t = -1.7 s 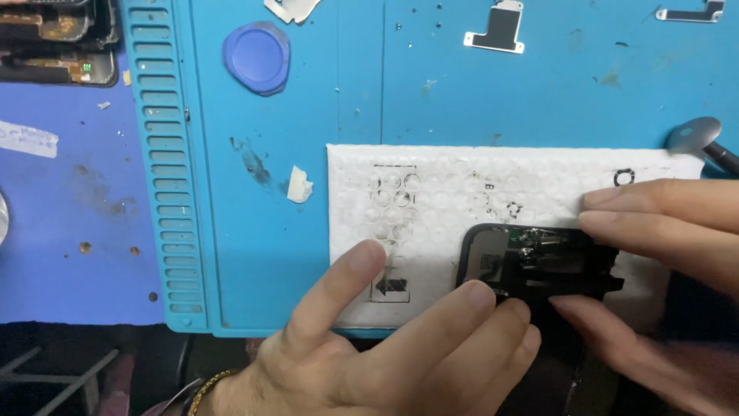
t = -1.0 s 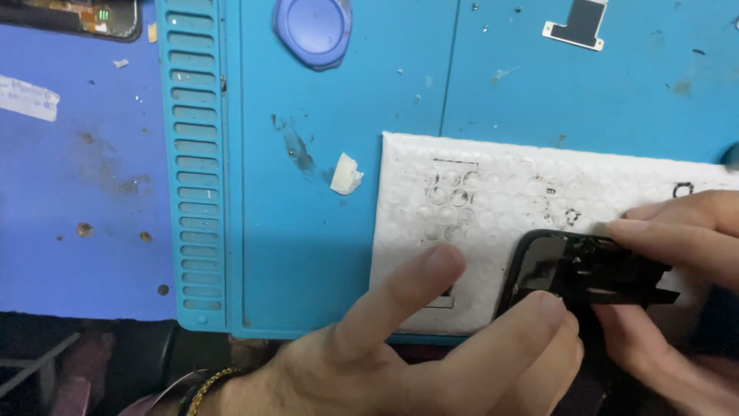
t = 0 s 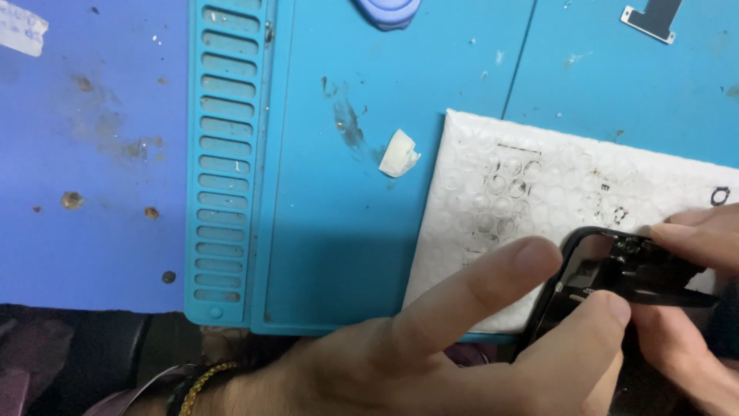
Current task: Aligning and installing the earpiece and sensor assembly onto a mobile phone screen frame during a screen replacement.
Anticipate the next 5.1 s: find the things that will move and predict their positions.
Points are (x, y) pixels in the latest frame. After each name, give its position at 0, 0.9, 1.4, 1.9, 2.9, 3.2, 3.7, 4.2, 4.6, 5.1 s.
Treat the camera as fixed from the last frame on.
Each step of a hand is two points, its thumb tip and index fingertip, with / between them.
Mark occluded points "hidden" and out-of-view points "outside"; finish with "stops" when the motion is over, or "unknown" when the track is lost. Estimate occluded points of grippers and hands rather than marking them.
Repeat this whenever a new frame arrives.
black phone screen assembly: (624, 352) (625, 353) (628, 354) (626, 354) (628, 355) (626, 356) (632, 355) (634, 384) (586, 373) (580, 375)
left hand: (579, 377)/(591, 334) (587, 382)/(591, 337) (588, 383)/(589, 338) (588, 379)/(585, 336) (593, 389)/(586, 345) (596, 388)/(585, 349) (605, 393)/(589, 348) (606, 375)/(619, 362) outside/(678, 402) outside

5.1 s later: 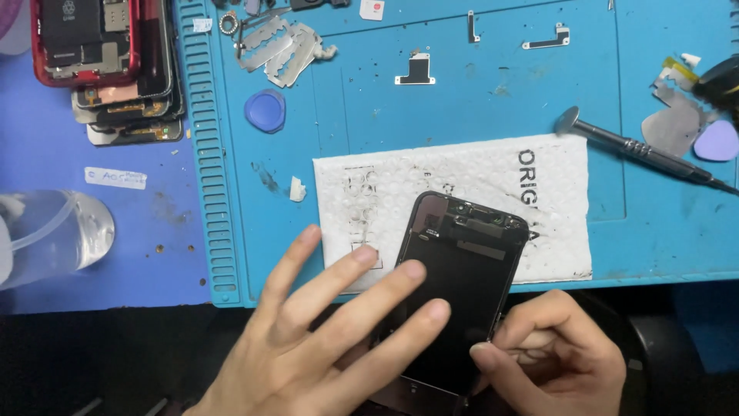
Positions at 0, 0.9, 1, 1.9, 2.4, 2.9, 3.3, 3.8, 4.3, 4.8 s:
black phone screen assembly: (453, 295) (440, 282) (438, 282) (403, 254) (414, 242) (434, 245) (431, 266) (430, 270) (444, 281) (418, 283)
left hand: (396, 357)/(439, 309) (470, 348)/(432, 231) (456, 335)/(429, 229) (373, 327)/(417, 202) (390, 318)/(423, 184) (489, 310)/(485, 165) (494, 309)/(493, 200) (503, 321)/(495, 227) (502, 320)/(489, 203) (471, 364)/(487, 211)
right hand: (469, 346)/(504, 349) (452, 376)/(461, 348) (447, 379)/(458, 348) (527, 344)/(524, 337) (574, 358)/(562, 328) (572, 354)/(553, 335) (612, 335)/(593, 307) (602, 259)/(594, 232) (582, 265)/(592, 221) (564, 253)/(578, 213)

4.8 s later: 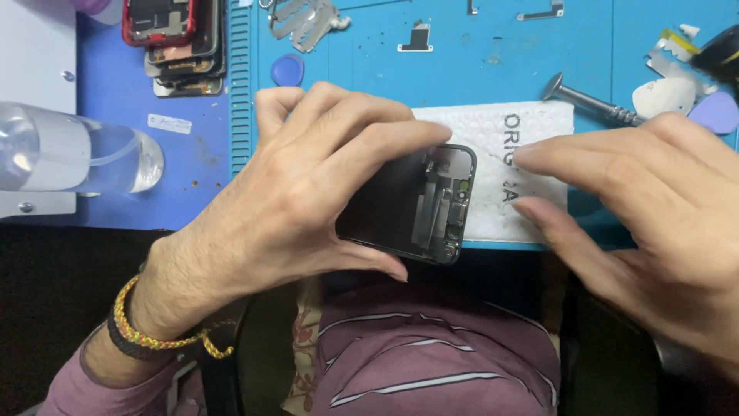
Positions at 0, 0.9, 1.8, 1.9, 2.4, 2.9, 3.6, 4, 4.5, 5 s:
black phone screen assembly: (375, 199) outside (412, 53) (402, 34) outside outside outside outside outside outside
left hand: (422, 287)/(435, 132) (363, 142)/outside unknown
right hand: (521, 193)/(532, 151) outside outside outside outside outside outside outside outside outside

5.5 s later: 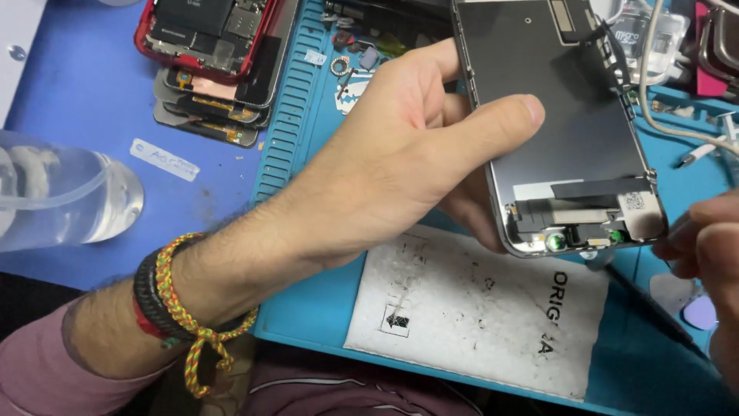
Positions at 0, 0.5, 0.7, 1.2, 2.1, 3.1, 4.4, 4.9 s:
black phone screen assembly: (554, 116) (577, 120) (581, 121) (575, 124) (570, 108) (461, 305) (505, 293) (507, 295)
left hand: (540, 108)/(543, 93) (534, 119)/(538, 118) (535, 121)/(538, 118) (543, 118)/(547, 112) (582, 146)/(559, 64) (387, 380)/(376, 292) (576, 356)/(554, 348) (566, 343)/(550, 354)
right hand: (697, 224)/(677, 255) (665, 247)/(664, 275) (648, 259)/(655, 280) (655, 286)/(646, 230) (670, 181)/(690, 98) (556, 276)/(515, 259) unknown

